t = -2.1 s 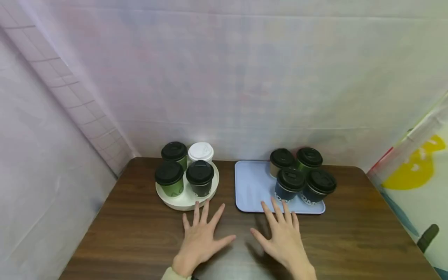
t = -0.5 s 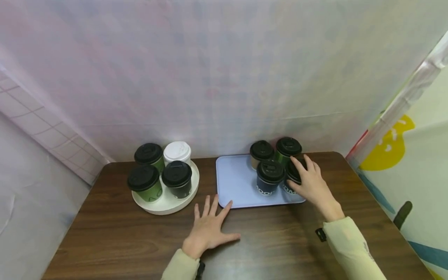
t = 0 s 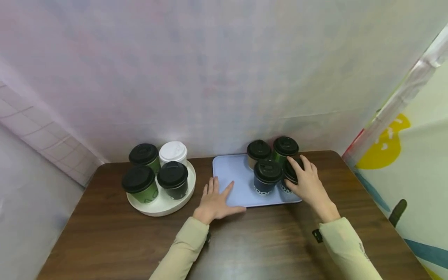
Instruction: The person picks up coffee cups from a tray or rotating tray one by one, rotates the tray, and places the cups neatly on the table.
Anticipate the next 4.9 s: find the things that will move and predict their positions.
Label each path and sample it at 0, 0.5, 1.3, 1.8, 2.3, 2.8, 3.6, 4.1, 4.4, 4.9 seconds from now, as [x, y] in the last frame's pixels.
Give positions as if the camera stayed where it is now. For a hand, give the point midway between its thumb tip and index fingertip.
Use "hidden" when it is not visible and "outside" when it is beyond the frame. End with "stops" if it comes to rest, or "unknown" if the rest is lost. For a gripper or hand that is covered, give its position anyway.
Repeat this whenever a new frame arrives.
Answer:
black patterned coffee cup with black lid: [291, 176] [291, 175] [314, 180] [337, 191] [346, 195] [347, 196] [353, 195] stops
right hand: [285, 168] [285, 168] [308, 172] [331, 183] [339, 187] [340, 187] [314, 172] [282, 155] [278, 150] [275, 148]

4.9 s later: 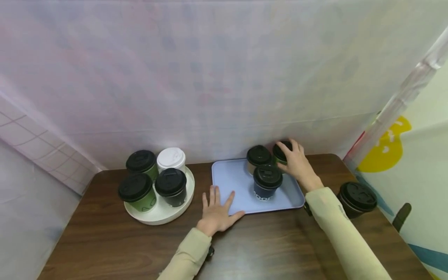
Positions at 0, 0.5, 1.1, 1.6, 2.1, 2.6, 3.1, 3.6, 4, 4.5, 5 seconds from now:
green coffee cup with black lid: [282, 155] [284, 155] [292, 164] [302, 175] [310, 189] [323, 207] [343, 221] [370, 234] [372, 235] [373, 234] [377, 236]
right hand: [275, 153] [277, 153] [284, 159] [294, 170] [302, 184] [315, 202] [335, 217] [360, 227] [360, 226] [365, 226] [365, 218]

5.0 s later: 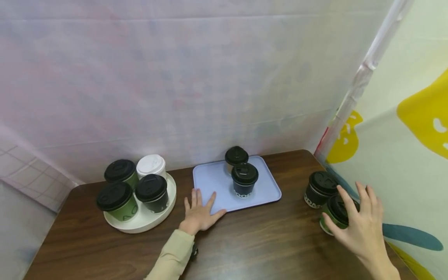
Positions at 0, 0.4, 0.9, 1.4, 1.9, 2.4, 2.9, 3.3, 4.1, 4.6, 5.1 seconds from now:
dark blue patterned coffee cup with black lid: [244, 180] [244, 180] [244, 180] [242, 179] [242, 179] [251, 178] [274, 183] [288, 191] [288, 201] stops
right hand: [327, 199] [283, 186] [243, 176] [232, 175] [232, 175] [242, 173] [265, 177] [280, 184] [280, 192] [280, 191] [277, 189]

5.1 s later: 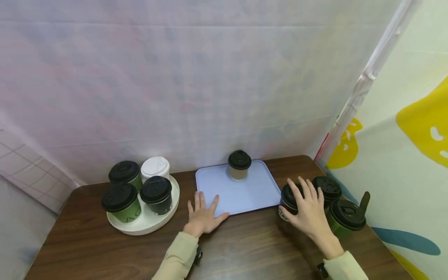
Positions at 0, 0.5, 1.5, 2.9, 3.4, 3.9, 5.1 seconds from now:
brown coffee cup with black lid: [239, 165] [239, 165] [236, 165] [239, 167] [240, 170] [241, 172] [249, 187]
right hand: [280, 192] [258, 187] [228, 163] [230, 165] [230, 167] [233, 170] [240, 186]

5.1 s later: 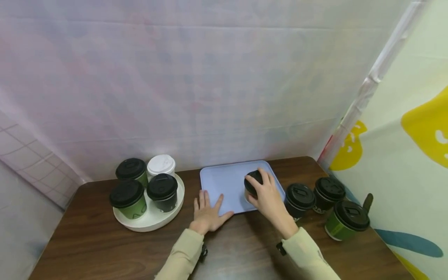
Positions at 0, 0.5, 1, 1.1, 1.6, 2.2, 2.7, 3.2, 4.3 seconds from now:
brown coffee cup with black lid: [254, 187] [258, 195] [265, 206] [268, 209] [283, 221] [302, 229] [311, 231] [312, 233] [314, 234]
right hand: [245, 185] [249, 195] [256, 206] [258, 209] [273, 221] [291, 229] [299, 229] stops

